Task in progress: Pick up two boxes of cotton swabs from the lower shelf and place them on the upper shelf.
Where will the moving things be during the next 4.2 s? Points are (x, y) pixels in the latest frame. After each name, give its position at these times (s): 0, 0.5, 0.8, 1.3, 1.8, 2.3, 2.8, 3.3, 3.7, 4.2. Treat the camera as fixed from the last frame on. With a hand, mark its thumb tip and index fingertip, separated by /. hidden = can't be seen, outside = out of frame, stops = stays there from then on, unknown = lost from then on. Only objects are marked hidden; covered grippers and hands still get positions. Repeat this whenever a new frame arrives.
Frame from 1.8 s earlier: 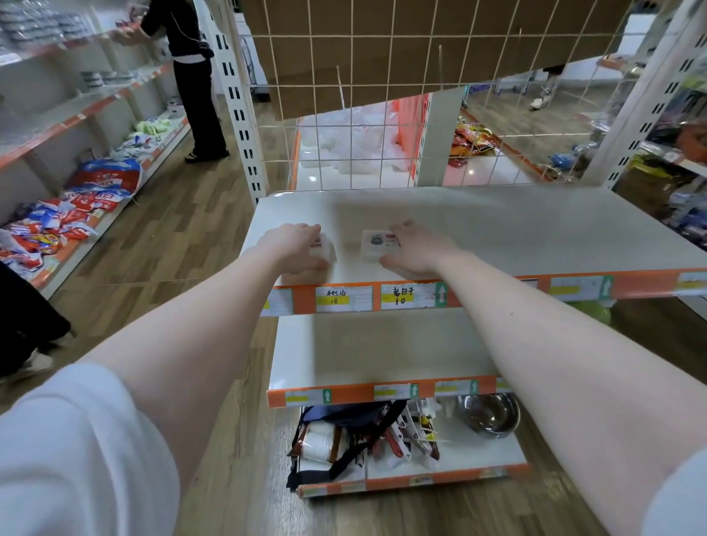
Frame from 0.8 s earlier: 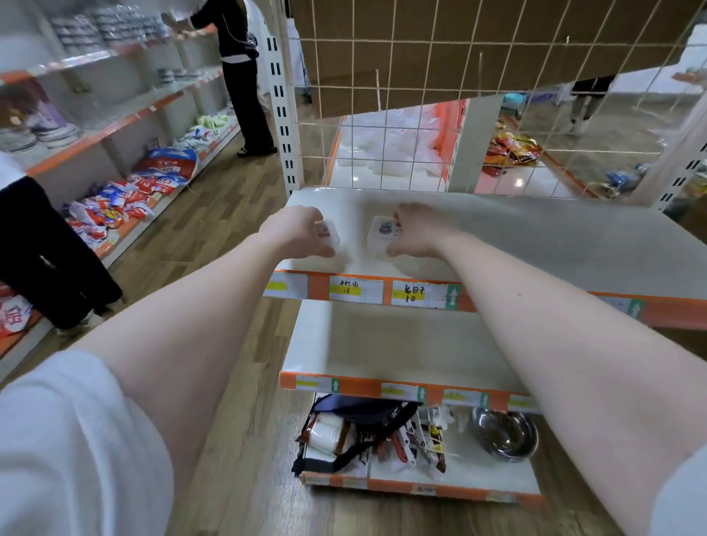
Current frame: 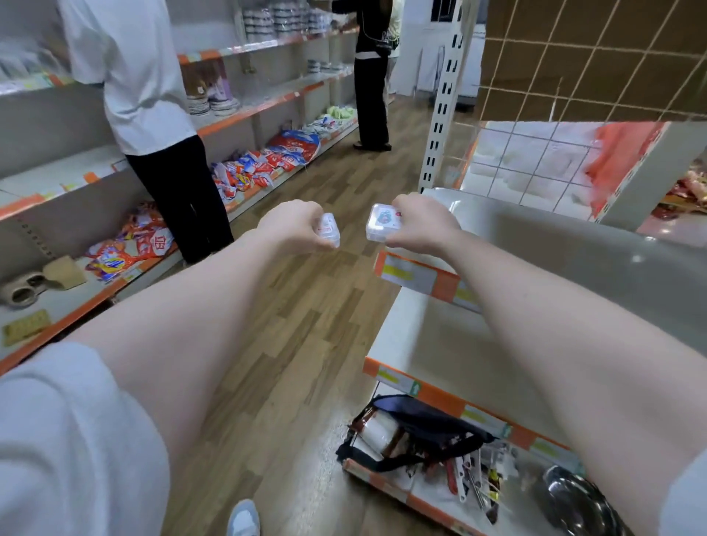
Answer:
clear cotton swab box with label: (327, 230) (275, 208) (274, 193) (317, 161) (355, 135) (369, 114) (388, 103) (422, 90) (430, 86) (442, 72)
clear cotton swab box with label: (383, 223) (324, 213) (319, 202) (352, 168) (384, 143) (391, 121) (409, 113) (444, 95) (449, 90) (461, 81)
left hand: (334, 243)/(318, 228) (276, 218)/(270, 208) (275, 202)/(268, 193) (317, 168)/(313, 160) (356, 140)/(352, 133) (369, 120)/(367, 114) (388, 106)/(388, 102) (422, 92)/(423, 88) (429, 88)/(430, 85) (440, 77)/(440, 72)
right hand: (389, 237)/(402, 220) (325, 223)/(334, 213) (317, 210)/(329, 201) (352, 174)/(359, 170) (381, 147)/(391, 144) (389, 125)/(397, 121) (408, 116)/(414, 113) (442, 99)/(449, 97) (448, 92)/(454, 90) (457, 80)/(465, 82)

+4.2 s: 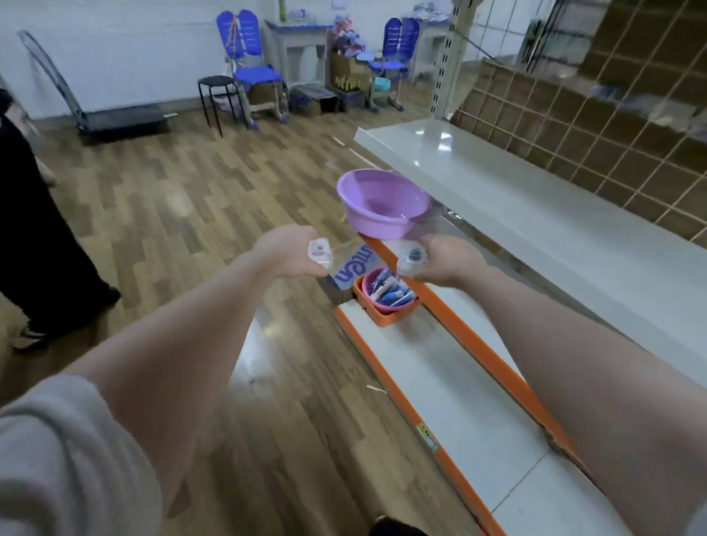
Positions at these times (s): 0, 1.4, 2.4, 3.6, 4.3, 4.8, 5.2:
clear cotton swab box with label: (319, 253) (422, 121) (446, 127) (447, 119) stops
clear cotton swab box with label: (413, 259) (475, 134) (478, 142) (489, 142) (473, 136) (467, 131) (466, 133)
left hand: (324, 270)/(311, 254) (423, 129)/(432, 108) (443, 136)/(458, 121) (442, 124)/(449, 108) (417, 137)/(418, 127) stops
right hand: (405, 265)/(418, 255) (473, 142)/(481, 143) (473, 152)/(483, 149) (486, 154)/(496, 146) (473, 141)/(480, 139) (464, 138)/(472, 136) (463, 140)/(471, 137)

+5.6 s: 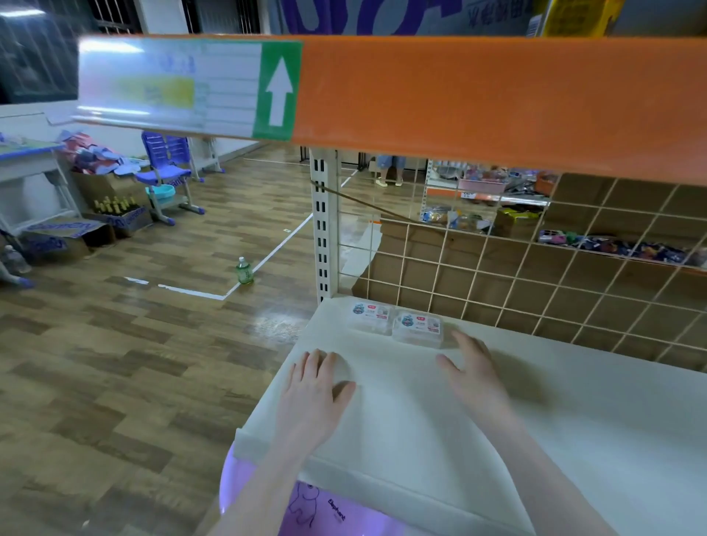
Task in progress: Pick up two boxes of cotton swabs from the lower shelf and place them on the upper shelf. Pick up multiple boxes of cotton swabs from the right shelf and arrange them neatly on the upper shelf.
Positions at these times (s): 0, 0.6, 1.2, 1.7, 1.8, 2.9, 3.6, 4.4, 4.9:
left hand: (350, 376)/(333, 345) (358, 396)/(350, 368) (596, 471)/(572, 420) outside outside outside outside outside outside
right hand: (437, 354)/(448, 327) (573, 518)/(583, 490) outside unknown

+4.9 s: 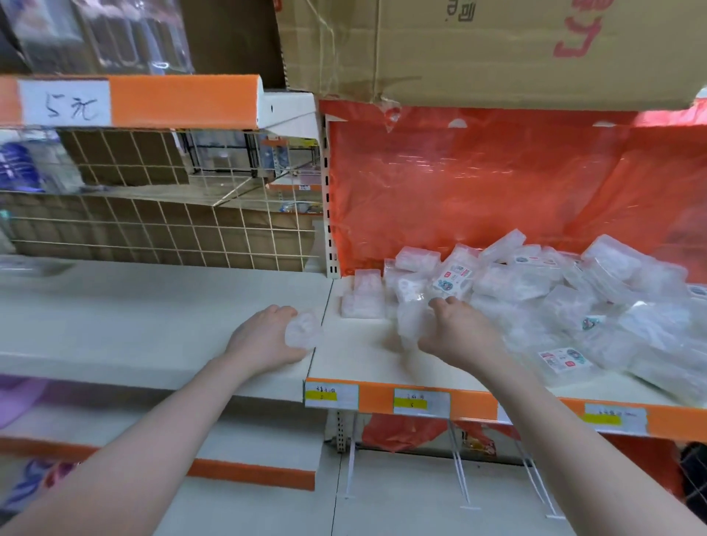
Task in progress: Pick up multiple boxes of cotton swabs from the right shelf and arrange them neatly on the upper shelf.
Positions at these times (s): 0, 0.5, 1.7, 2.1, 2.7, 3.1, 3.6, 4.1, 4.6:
clear cotton swab box with label: (300, 330) (172, 336) outside outside outside outside stops
clear cotton swab box with label: (415, 320) (277, 330) (78, 289) (79, 282) (49, 285) (45, 287) (49, 274) (55, 273) (73, 289)
left hand: (307, 346)/(297, 308) (164, 356)/(162, 311) outside outside outside outside stops
right hand: (417, 332)/(430, 303) (275, 339)/(289, 310) (81, 289)/(89, 289) (77, 286)/(90, 274) (47, 286)/(62, 280) (45, 287)/(59, 281) (31, 283)/(52, 260) (40, 278)/(64, 250) (59, 297)/(90, 270)

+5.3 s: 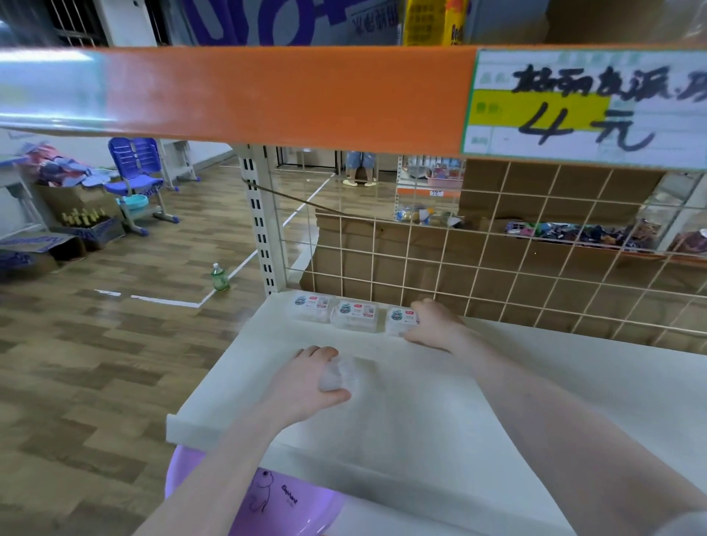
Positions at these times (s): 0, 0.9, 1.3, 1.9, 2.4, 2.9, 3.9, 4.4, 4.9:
clear cotton swab box with label: (337, 375) (339, 378) (385, 386) (474, 402) (478, 397) (472, 400) (470, 395) (478, 408) (479, 404)
left hand: (350, 389)/(337, 347) (345, 395)/(337, 347) (386, 403)/(378, 355) (481, 418)/(466, 386) (479, 374)/(476, 361) (473, 405)/(460, 373) (481, 420)/(451, 371) (465, 428)/(479, 362) (464, 405)/(480, 374)
right hand: (403, 332)/(411, 320) (407, 324)/(419, 298) (507, 376)/(509, 353) (573, 400)/(570, 381) stops

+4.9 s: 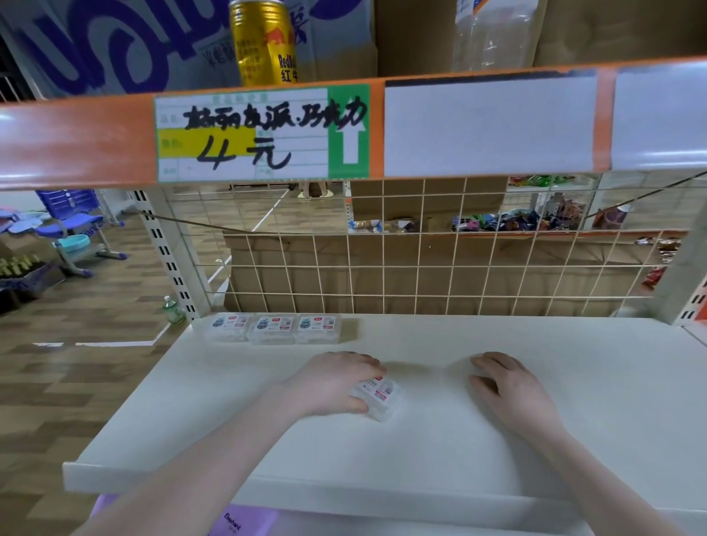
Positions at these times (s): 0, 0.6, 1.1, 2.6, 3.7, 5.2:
clear cotton swab box with label: (377, 395) (377, 344) (370, 328) (354, 335) hidden hidden
left hand: (370, 398)/(386, 367) (379, 355)/(373, 328) (375, 338)/(364, 319) (414, 418)/(408, 378) outside outside
right hand: (476, 376)/(473, 360) (475, 377)/(472, 361) (474, 375)/(471, 359) (642, 509)/(658, 480) outside outside

